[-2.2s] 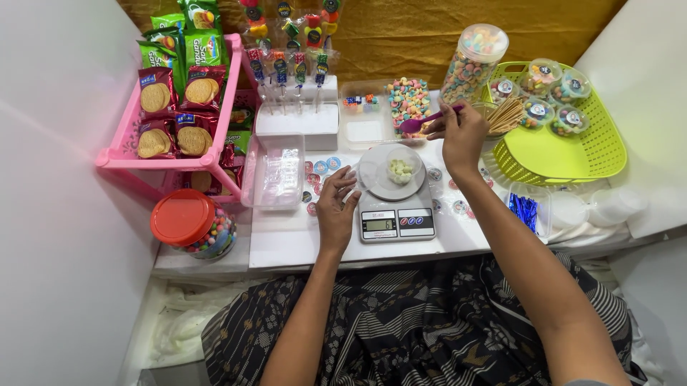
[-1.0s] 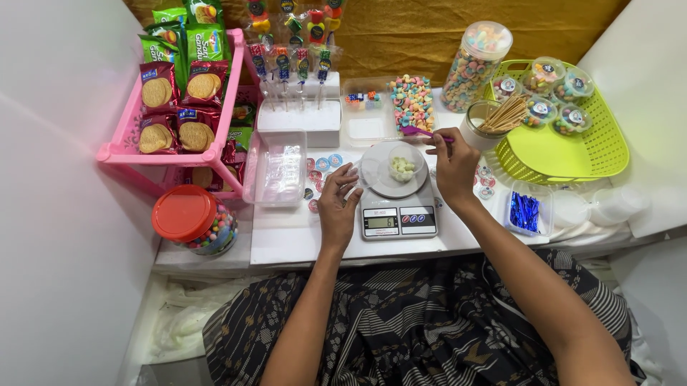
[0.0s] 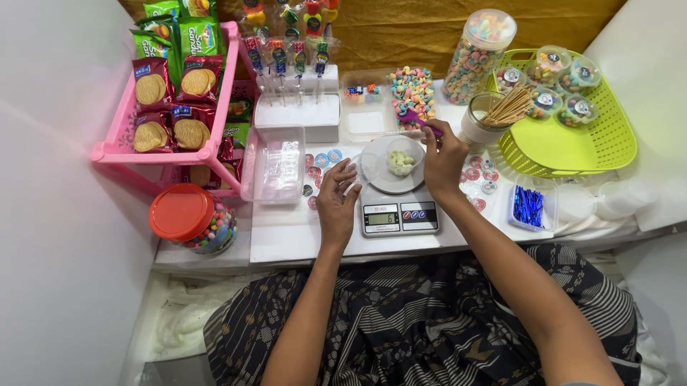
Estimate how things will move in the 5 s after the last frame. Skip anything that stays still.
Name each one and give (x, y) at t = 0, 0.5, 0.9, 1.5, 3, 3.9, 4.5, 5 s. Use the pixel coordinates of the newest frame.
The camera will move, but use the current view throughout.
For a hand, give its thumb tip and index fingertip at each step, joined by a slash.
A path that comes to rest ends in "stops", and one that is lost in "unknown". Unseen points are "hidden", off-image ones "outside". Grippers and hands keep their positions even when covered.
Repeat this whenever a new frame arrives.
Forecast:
purple plastic spoon: (421, 122) (428, 124) (430, 124) (429, 124) (437, 125) (430, 165) (446, 127) (422, 111)
right hand: (427, 125)/(426, 123) (441, 132)/(437, 125) (443, 133)/(440, 125) (442, 133)/(439, 124) (452, 137)/(449, 126) (446, 175)/(442, 168) (466, 131)/(458, 127) (434, 110)/(431, 107)

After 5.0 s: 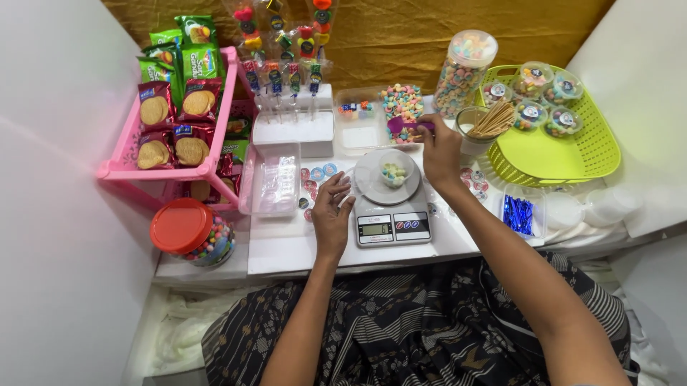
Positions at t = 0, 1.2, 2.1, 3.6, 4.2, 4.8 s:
right hand: (421, 124)/(417, 121) (397, 116)/(403, 118) (415, 125)/(411, 126) (418, 123)/(412, 125) (416, 123)/(409, 124) (415, 111)/(409, 115)

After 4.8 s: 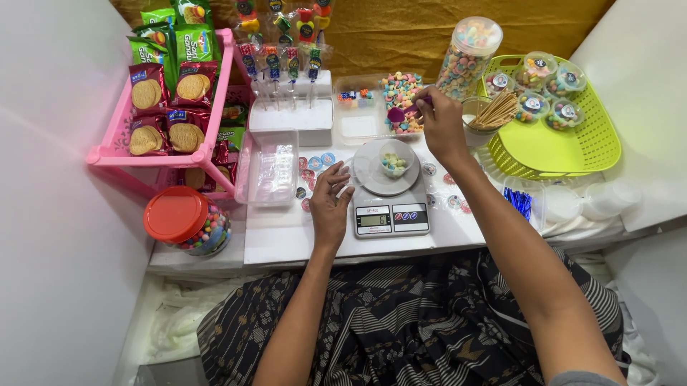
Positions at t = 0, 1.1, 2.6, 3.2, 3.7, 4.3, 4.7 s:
purple plastic spoon: (407, 110) (413, 116) (413, 121) (433, 126) (421, 167) (412, 166) (412, 169)
right hand: (419, 100)/(413, 103) (420, 106)/(422, 108) (430, 117)/(426, 118) (460, 128)/(451, 128) (432, 170)/(431, 168) (427, 166)/(421, 168) (429, 164)/(421, 168)

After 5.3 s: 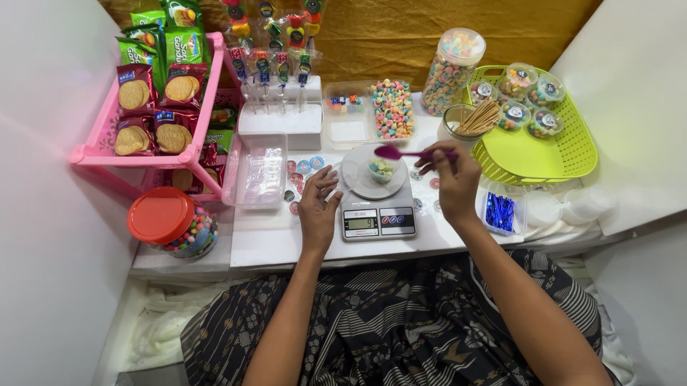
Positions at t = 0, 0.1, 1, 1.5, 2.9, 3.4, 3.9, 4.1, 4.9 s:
purple plastic spoon: (411, 153) (420, 138) (411, 123) (415, 108) (418, 127) (429, 135) (422, 137) stops
right hand: (437, 148)/(428, 151) (450, 136)/(438, 136) (419, 120)/(411, 121) (425, 112)/(414, 109) (436, 133)/(424, 128) (456, 145)/(441, 138) (437, 143)/(426, 137) (445, 141)/(432, 136) (452, 146)/(438, 142)

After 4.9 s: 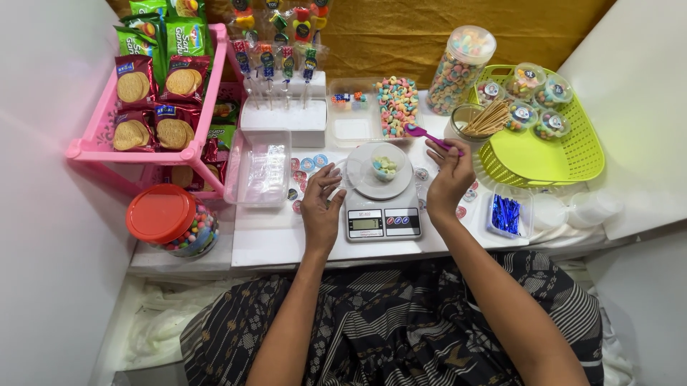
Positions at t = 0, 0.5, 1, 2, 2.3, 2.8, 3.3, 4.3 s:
purple plastic spoon: (432, 138) (413, 158) (408, 162) (415, 128) (412, 130) (414, 126) (410, 128) (406, 127)
right hand: (459, 146)/(445, 141) (447, 159)/(427, 159) (435, 162)/(415, 167) (436, 126)/(424, 127) (430, 123)/(418, 127) (440, 121)/(425, 124) (430, 123)/(418, 126) (434, 112)/(420, 118)

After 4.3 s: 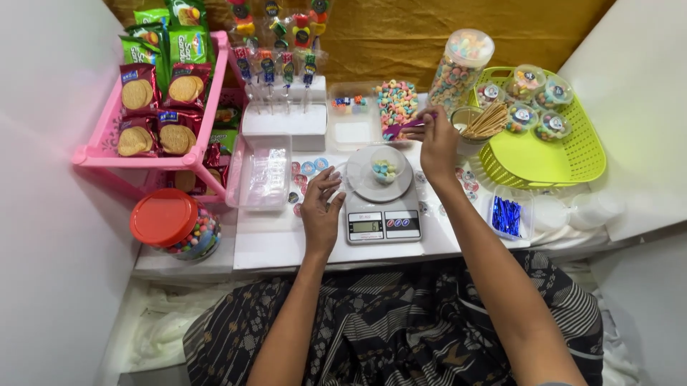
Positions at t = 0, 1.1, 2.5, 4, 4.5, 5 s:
purple plastic spoon: (405, 127) (405, 119) (427, 134) (411, 130) (409, 128) (412, 135)
right hand: (432, 111)/(418, 117) (431, 104)/(419, 110) (454, 136)/(442, 135) (440, 122)/(427, 127) (438, 115)/(425, 120) (449, 130)/(435, 131)

